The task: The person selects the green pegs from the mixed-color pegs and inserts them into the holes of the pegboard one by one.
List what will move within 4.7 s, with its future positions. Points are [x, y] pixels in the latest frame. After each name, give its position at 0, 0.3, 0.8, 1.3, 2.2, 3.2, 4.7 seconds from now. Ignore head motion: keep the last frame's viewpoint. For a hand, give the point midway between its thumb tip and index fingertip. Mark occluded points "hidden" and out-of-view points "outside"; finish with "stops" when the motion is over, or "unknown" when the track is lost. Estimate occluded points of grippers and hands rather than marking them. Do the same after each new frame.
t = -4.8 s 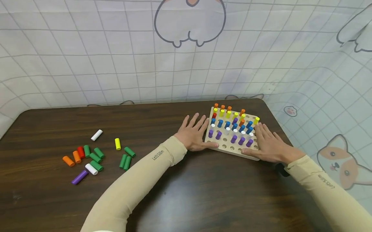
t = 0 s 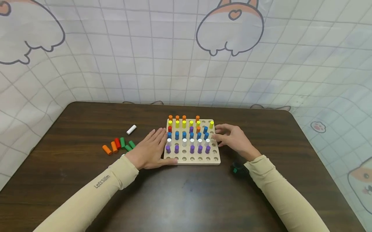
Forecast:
green peg: hidden [160, 148] [160, 148] [160, 148] [160, 148] [160, 145] [166, 141]
left hand: [172, 145] [169, 144] [157, 131] [161, 136] [161, 142] [162, 143] [166, 140]

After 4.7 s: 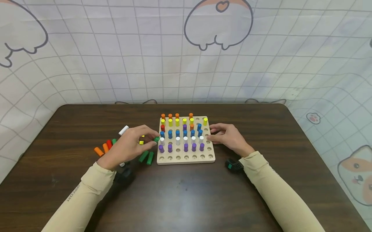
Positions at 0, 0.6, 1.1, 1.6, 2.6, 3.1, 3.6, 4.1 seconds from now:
green peg: [156, 140] [170, 138] [184, 138] [196, 140] [208, 146] [210, 151] stops
left hand: [157, 140] [171, 139] [185, 139] [197, 141] [209, 147] [211, 150] stops

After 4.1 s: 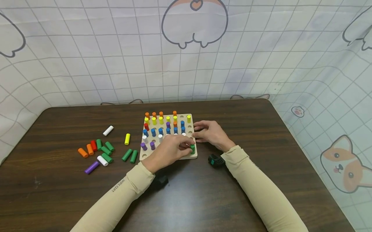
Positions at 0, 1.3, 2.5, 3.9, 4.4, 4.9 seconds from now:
green peg: [127, 155] [127, 155] [127, 150] [128, 149] [129, 146] [132, 144]
left hand: [193, 146] [133, 143] [131, 148] [131, 147] [131, 145] [134, 143]

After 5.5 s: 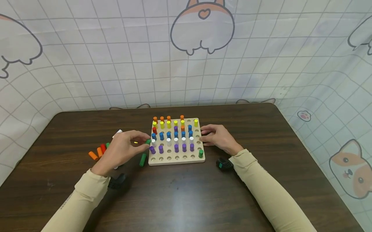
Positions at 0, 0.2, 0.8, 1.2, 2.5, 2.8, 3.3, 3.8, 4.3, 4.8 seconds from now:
green peg: [148, 142] [152, 140] [161, 138] [169, 140] [188, 149] [192, 152] stops
left hand: [150, 142] [153, 141] [163, 140] [169, 141] [189, 150] [192, 152] [194, 152] [194, 152] [194, 153] [189, 153]

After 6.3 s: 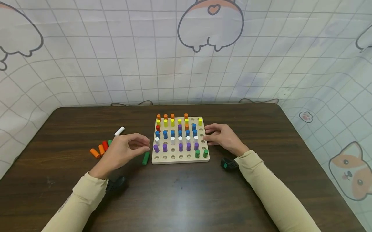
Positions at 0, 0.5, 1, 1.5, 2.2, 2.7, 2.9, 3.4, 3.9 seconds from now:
green peg: [145, 159] [145, 159] [144, 158] [145, 159] [146, 156] [147, 153] [146, 152] stops
left hand: [150, 146] [149, 149] [148, 151] [148, 155] [148, 156] [147, 153] [147, 153] stops

